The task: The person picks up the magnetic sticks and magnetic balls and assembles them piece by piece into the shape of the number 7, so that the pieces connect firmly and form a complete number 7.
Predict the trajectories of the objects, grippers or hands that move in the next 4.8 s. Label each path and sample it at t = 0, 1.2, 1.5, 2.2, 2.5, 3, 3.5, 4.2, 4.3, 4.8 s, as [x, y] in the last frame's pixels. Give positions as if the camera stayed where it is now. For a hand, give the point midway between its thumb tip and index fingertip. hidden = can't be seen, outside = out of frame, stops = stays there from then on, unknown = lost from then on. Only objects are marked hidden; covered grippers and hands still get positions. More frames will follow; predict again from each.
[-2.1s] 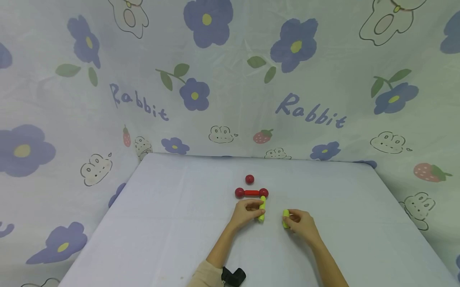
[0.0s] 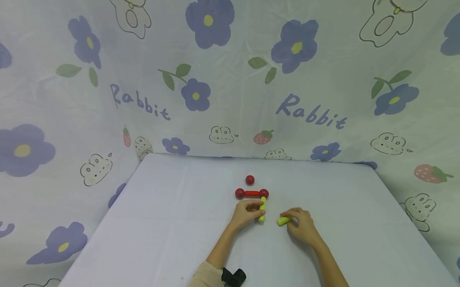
short yellow magnetic stick: [284, 220] [284, 218] [284, 220] [279, 223] [276, 225] [268, 233] [261, 236] [258, 232] stops
right hand: [282, 223] [282, 220] [283, 221] [278, 223] [275, 225] [266, 232] [259, 235] [255, 230] stops

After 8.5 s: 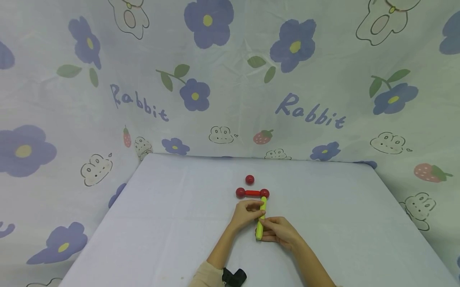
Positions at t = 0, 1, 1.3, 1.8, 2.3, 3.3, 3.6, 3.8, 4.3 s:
left hand: [260, 210] [260, 209] [259, 209] [259, 209] [259, 209] [252, 200] [240, 186] [237, 179] [242, 177]

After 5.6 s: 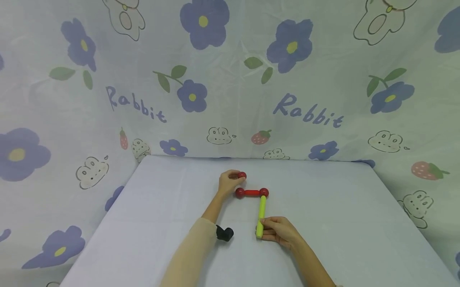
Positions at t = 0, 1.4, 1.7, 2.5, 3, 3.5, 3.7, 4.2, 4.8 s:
red magnetic ball: [242, 176] [246, 221] [250, 228] [252, 236] [256, 240] stops
left hand: [238, 177] [242, 223] [247, 230] [250, 239] [254, 243] stops

